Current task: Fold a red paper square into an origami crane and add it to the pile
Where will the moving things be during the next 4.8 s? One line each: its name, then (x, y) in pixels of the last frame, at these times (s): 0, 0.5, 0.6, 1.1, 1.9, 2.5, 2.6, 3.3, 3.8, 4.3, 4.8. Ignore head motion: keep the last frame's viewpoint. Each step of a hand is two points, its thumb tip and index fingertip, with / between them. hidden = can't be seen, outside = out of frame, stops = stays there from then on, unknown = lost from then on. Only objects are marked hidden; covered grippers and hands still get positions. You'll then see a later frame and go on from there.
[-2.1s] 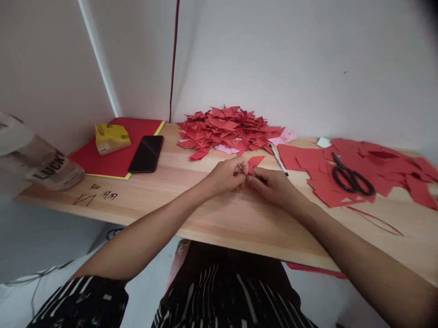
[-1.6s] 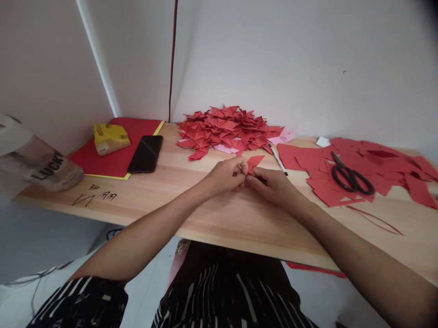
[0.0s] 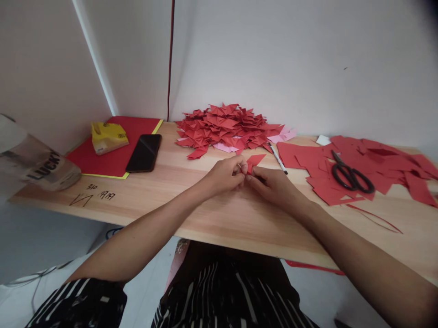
partly folded red paper crane: (253, 163) (252, 163) (252, 163) (252, 164) (252, 164) (252, 163) (252, 163) (254, 161) (250, 164) (247, 171) (250, 172)
left hand: (240, 178)/(244, 174) (240, 178)/(244, 173) (240, 178)/(244, 174) (241, 178)/(244, 174) (240, 179)/(243, 174) (242, 176)/(245, 172) (242, 176)/(244, 171) (248, 174)/(246, 170) (242, 166)/(242, 162) (242, 167)/(242, 162) (237, 158)/(237, 153)
right hand: (249, 178)/(261, 186) (248, 178)/(260, 186) (249, 178)/(260, 186) (249, 178)/(257, 187) (249, 179)/(258, 187) (250, 177)/(255, 184) (250, 177)/(255, 184) (251, 176)/(253, 185) (250, 177)/(255, 187) (264, 159)/(261, 163) (253, 168)/(249, 170)

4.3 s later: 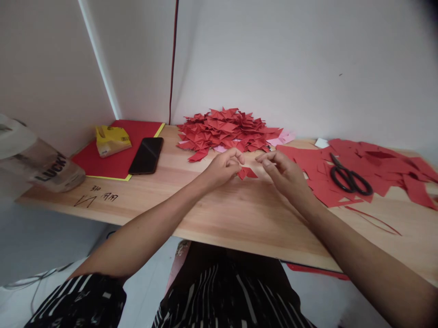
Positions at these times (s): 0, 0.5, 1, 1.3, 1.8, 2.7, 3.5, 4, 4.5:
partly folded red paper crane: (247, 173) (250, 175) (254, 172) (253, 172) (250, 172) (250, 170) (251, 167) stops
left hand: (242, 169)/(242, 164) (237, 160)/(237, 156) (248, 169)/(249, 171) (247, 166)/(248, 171) (246, 167)/(249, 171) (248, 169)/(250, 165) (250, 168)/(249, 166) (249, 169)/(246, 162) (251, 168)/(246, 161)
right hand: (263, 161)/(260, 165) (253, 170)/(249, 172) (254, 167)/(252, 167) (253, 168)/(252, 165) (252, 170)/(253, 169) (255, 169)/(254, 168) (254, 167)/(253, 163) (255, 167)/(255, 169) (256, 166)/(257, 168)

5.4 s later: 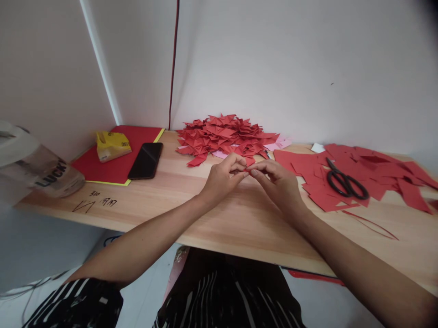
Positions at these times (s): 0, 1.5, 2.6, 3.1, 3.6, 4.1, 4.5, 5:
left hand: (248, 174)/(245, 167) (247, 176)/(242, 166) (246, 178)/(244, 184) (248, 178)/(248, 184) (246, 180)/(245, 184) (247, 182)/(240, 188) (248, 177)/(242, 184) (245, 174)/(244, 180)
right hand: (253, 171)/(249, 172) (250, 173)/(257, 181) (249, 176)/(252, 187) (248, 176)/(253, 187) (247, 181)/(252, 188) (248, 178)/(254, 190) (249, 174)/(254, 187) (249, 176)/(248, 175)

